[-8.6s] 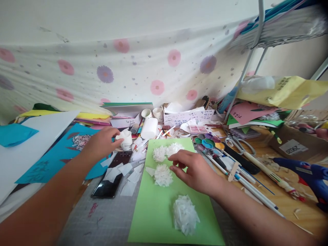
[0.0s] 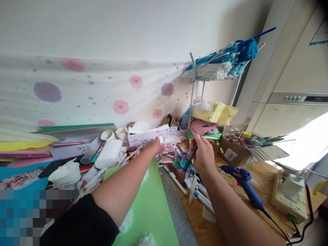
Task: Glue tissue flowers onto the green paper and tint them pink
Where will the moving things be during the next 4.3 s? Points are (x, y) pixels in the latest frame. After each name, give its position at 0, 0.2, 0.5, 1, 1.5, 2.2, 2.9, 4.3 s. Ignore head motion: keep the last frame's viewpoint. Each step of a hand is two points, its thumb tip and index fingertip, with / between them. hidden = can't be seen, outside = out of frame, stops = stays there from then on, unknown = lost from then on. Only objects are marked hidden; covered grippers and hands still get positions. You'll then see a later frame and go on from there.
green-handled makeup brush: (191, 156) (180, 169) (165, 188) (168, 171) (147, 193) (121, 227) (126, 231) (130, 184)
pink blush palette with clear lid: (168, 147) (169, 146) (166, 145) (158, 138) (127, 178) (109, 199) (112, 202) (111, 204)
left hand: (162, 146)/(160, 144) (168, 147)/(167, 145) (166, 146)/(165, 144) (158, 146)/(157, 135) (98, 200)/(99, 168) (63, 205)/(106, 188) (69, 209)/(109, 193) (86, 191)/(114, 187)
right hand: (196, 134)/(193, 142) (178, 141)/(178, 151) (153, 164)/(156, 173) (164, 154)/(159, 161) (126, 186)/(132, 173) (105, 226)/(118, 210) (108, 230)/(106, 224) (138, 173)/(139, 180)

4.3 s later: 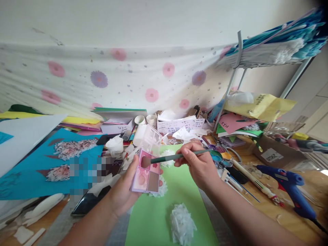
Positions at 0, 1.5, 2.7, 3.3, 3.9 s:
green-handled makeup brush: (175, 156) (168, 169) (183, 163) (183, 166) (172, 171)
pink blush palette with clear lid: (147, 173) (139, 169) (144, 182) stops
left hand: (139, 156)/(155, 158) (138, 153)/(150, 155) (149, 163)/(158, 163) (149, 162)/(159, 165) (148, 163)/(161, 169)
right hand: (183, 149)/(181, 155) (166, 170)/(167, 176) (181, 164)/(177, 164) (179, 168)/(175, 169) (172, 171)/(172, 176)

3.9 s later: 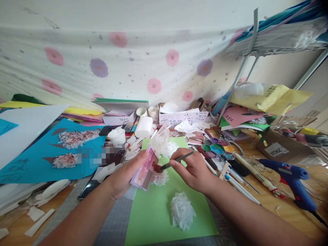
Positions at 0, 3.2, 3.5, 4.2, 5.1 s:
green-handled makeup brush: (174, 161) (170, 159) (166, 165) (170, 161) (167, 165)
left hand: (150, 153)/(162, 159) (147, 154)/(152, 147) (148, 152)/(153, 147) unknown
right hand: (174, 162)/(173, 166) (167, 162)/(168, 166) (163, 167)/(162, 168) (168, 162)/(166, 167) (168, 162)/(167, 166)

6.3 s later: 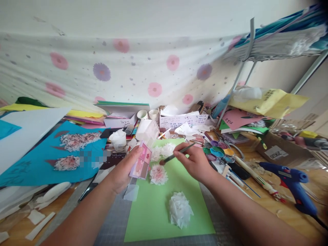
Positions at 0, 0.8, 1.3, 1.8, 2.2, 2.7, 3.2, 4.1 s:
green-handled makeup brush: (177, 153) (173, 142) (172, 146) (172, 149) stops
pink blush palette with clear lid: (141, 161) (145, 149) (145, 150) stops
left hand: (143, 146)/(150, 145) (146, 135)/(151, 140) stops
right hand: (175, 152)/(175, 155) (179, 140)/(179, 143) (178, 145)/(177, 147) (177, 146)/(175, 148) (175, 148)/(173, 150) (174, 149)/(172, 152) (177, 150)/(174, 151) (175, 152)/(171, 153)

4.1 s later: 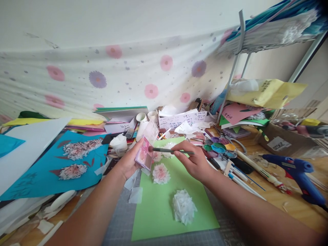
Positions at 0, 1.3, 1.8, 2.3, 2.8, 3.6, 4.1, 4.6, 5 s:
green-handled makeup brush: (170, 150) (170, 152) (168, 154) (172, 155) (184, 136) (188, 135) (187, 134) (185, 141) (186, 139)
pink blush palette with clear lid: (145, 154) (142, 153) (142, 153) (142, 155) (157, 144) (163, 141) stops
left hand: (145, 139)/(152, 144) (141, 138)/(148, 144) (142, 138)/(149, 144) (143, 139)/(149, 146) (158, 130)/(164, 138) (164, 126)/(169, 133) (163, 127)/(168, 133) (163, 127)/(169, 137) (164, 127)/(170, 136)
right hand: (174, 153)/(170, 154) (174, 152)/(172, 154) (174, 150)/(171, 152) (177, 151)/(175, 154) (194, 133)/(192, 136) (197, 133)/(193, 136) (194, 135)/(190, 137) (192, 138)/(188, 142) (191, 137)/(188, 141)

